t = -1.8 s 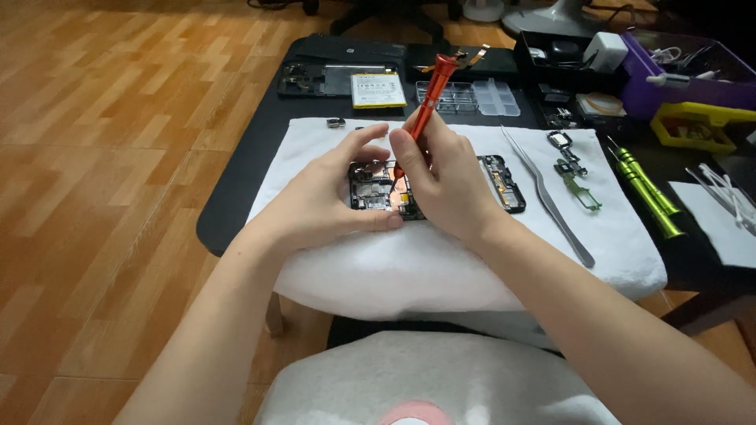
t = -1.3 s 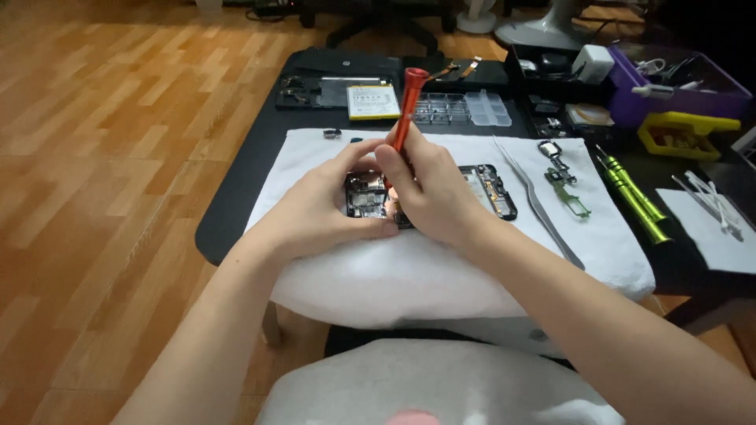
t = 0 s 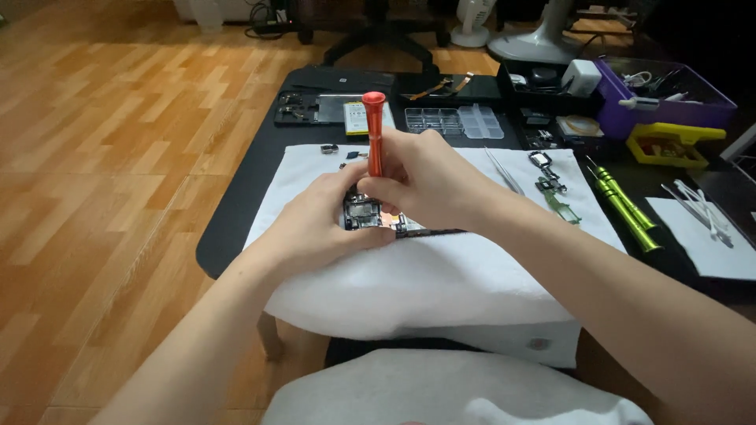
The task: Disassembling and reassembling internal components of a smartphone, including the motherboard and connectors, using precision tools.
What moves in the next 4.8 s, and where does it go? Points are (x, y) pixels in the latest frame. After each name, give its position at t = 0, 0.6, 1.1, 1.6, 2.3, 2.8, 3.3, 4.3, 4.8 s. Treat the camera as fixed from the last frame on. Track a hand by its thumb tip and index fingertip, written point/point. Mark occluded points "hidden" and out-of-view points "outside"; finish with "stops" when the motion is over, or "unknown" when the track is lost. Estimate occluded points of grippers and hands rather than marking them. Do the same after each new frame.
left hand: (391, 236)/(388, 172) (389, 232)/(394, 168) (388, 233)/(387, 188) (388, 237)/(387, 171) (386, 236)/(386, 184) (387, 236)/(390, 178) (385, 236)/(390, 192) (384, 236)/(393, 195) (385, 238)/(390, 206)
right hand: (368, 187)/(372, 178) (364, 183)/(392, 87) (362, 178)/(369, 91) (381, 177)/(380, 94) (360, 170)/(386, 101) (363, 165)/(380, 98) (366, 172)/(386, 100) (361, 182)/(388, 97) (364, 185)/(370, 94)

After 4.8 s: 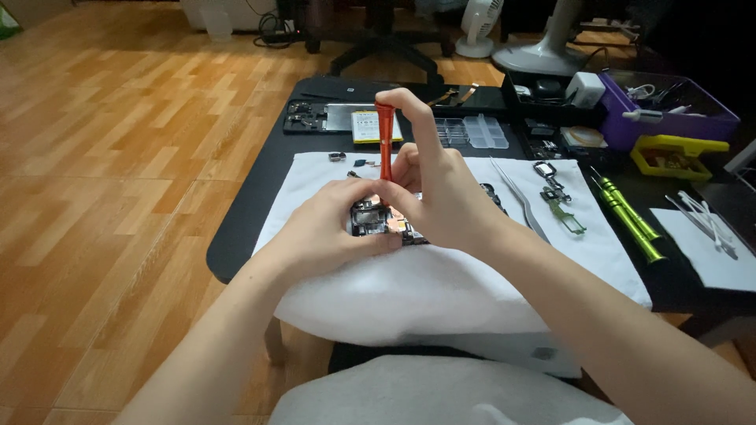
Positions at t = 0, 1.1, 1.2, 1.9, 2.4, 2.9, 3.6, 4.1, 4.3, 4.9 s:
red precision screwdriver: (385, 151) (383, 149) (387, 148) (404, 147) (398, 149) (399, 158) (406, 148) (377, 146) (378, 150) (397, 145)
left hand: (394, 242)/(398, 211) (396, 237)/(400, 183) (398, 237)/(401, 183) (257, 180)/(259, 209) (251, 174)/(248, 199) (255, 171)/(231, 186) (378, 180)/(384, 162) (371, 180)/(385, 180) stops
right hand: (373, 190)/(381, 102) (376, 186)/(375, 98) (370, 191)/(382, 98) (377, 183)/(408, 99) (373, 179)/(404, 106) (374, 178)/(406, 107) (378, 176)/(418, 94) (365, 178)/(368, 89) (369, 176)/(376, 87) (371, 182)/(400, 87)

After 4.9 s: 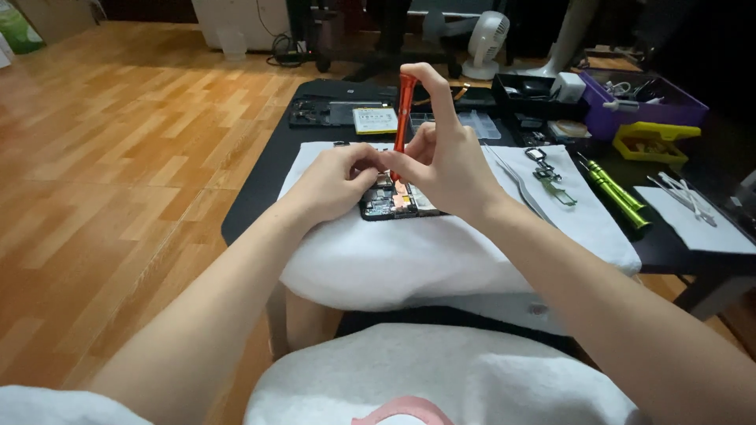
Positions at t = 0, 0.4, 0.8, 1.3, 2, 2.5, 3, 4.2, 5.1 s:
right hand: (379, 160)/(405, 71) (389, 161)/(393, 73) (372, 156)/(383, 70) (379, 154)/(395, 71) (381, 162)/(405, 73) (390, 163)/(412, 73) (395, 162)/(406, 68) (383, 166)/(404, 67) (390, 171)/(402, 67)

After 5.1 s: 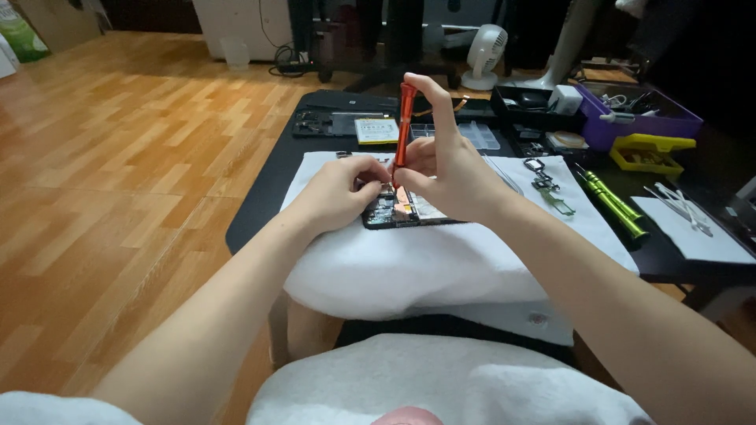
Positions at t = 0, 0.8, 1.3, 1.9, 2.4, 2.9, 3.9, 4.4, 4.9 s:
red precision screwdriver: (403, 132) (401, 130) (419, 124) (445, 138) (445, 144) (437, 141) (415, 134) stops
left hand: (377, 183)/(390, 185) (380, 187)/(391, 186) (388, 207)/(389, 210) (392, 210)/(388, 215) (390, 207)/(386, 218) (387, 193)/(390, 197) (388, 222)/(392, 183) stops
right hand: (392, 180)/(404, 80) (387, 179)/(401, 83) (401, 168)/(423, 69) (418, 172)/(455, 82) (415, 175)/(468, 84) (405, 167)/(463, 86) (385, 167)/(429, 81) (388, 168)/(430, 85) (383, 169)/(422, 86)

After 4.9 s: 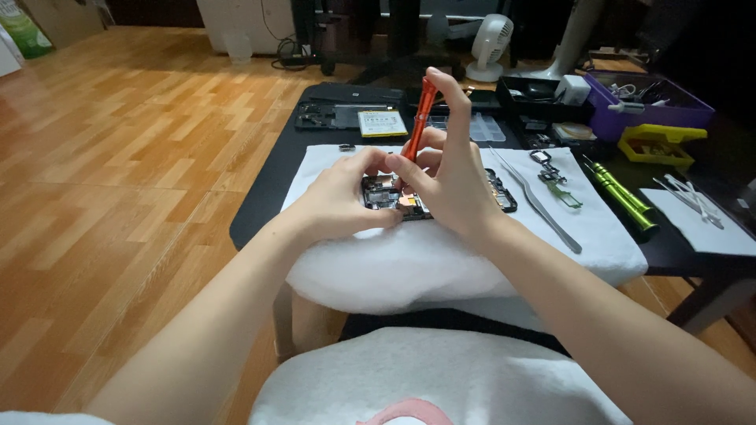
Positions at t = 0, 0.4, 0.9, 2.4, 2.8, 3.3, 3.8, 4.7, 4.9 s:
red precision screwdriver: (418, 126) (404, 126) (395, 129) (400, 128) (401, 128) (403, 128) (414, 125) (421, 129) (418, 130)
left hand: (394, 215)/(397, 174) (393, 217)/(397, 175) (393, 217)/(400, 175) (393, 218)/(402, 178) (395, 215)/(399, 189) (399, 200)/(395, 206) (393, 205)/(389, 208) (382, 198)/(386, 166) (383, 211)/(387, 167)
right hand: (387, 162)/(427, 76) (373, 159)/(402, 72) (382, 158)/(387, 76) (376, 168)/(397, 78) (394, 163)/(397, 76) (401, 164)/(400, 77) (410, 161)/(417, 77) (404, 161)/(430, 79) (403, 162)/(425, 80)

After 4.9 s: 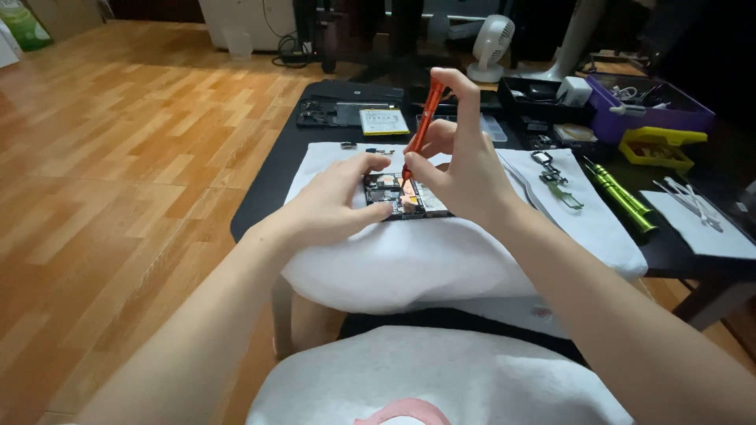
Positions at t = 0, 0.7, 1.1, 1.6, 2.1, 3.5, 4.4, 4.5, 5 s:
red precision screwdriver: (422, 128) (462, 100) (515, 84) (487, 72) (479, 67) (497, 84) (490, 73) (488, 72) (496, 76)
left hand: (386, 208)/(390, 165) (389, 184)/(396, 183) (399, 178)/(400, 176) (403, 180)/(402, 179) (403, 182)/(402, 182) (403, 187)/(404, 188) stops
right hand: (406, 159)/(430, 78) (445, 119)/(483, 43) (494, 88)/(505, 83) (472, 79)/(478, 63) (465, 76)/(462, 64) (480, 97)/(478, 95) (475, 83)/(473, 78) (474, 83)/(473, 78) (480, 86)/(478, 82)

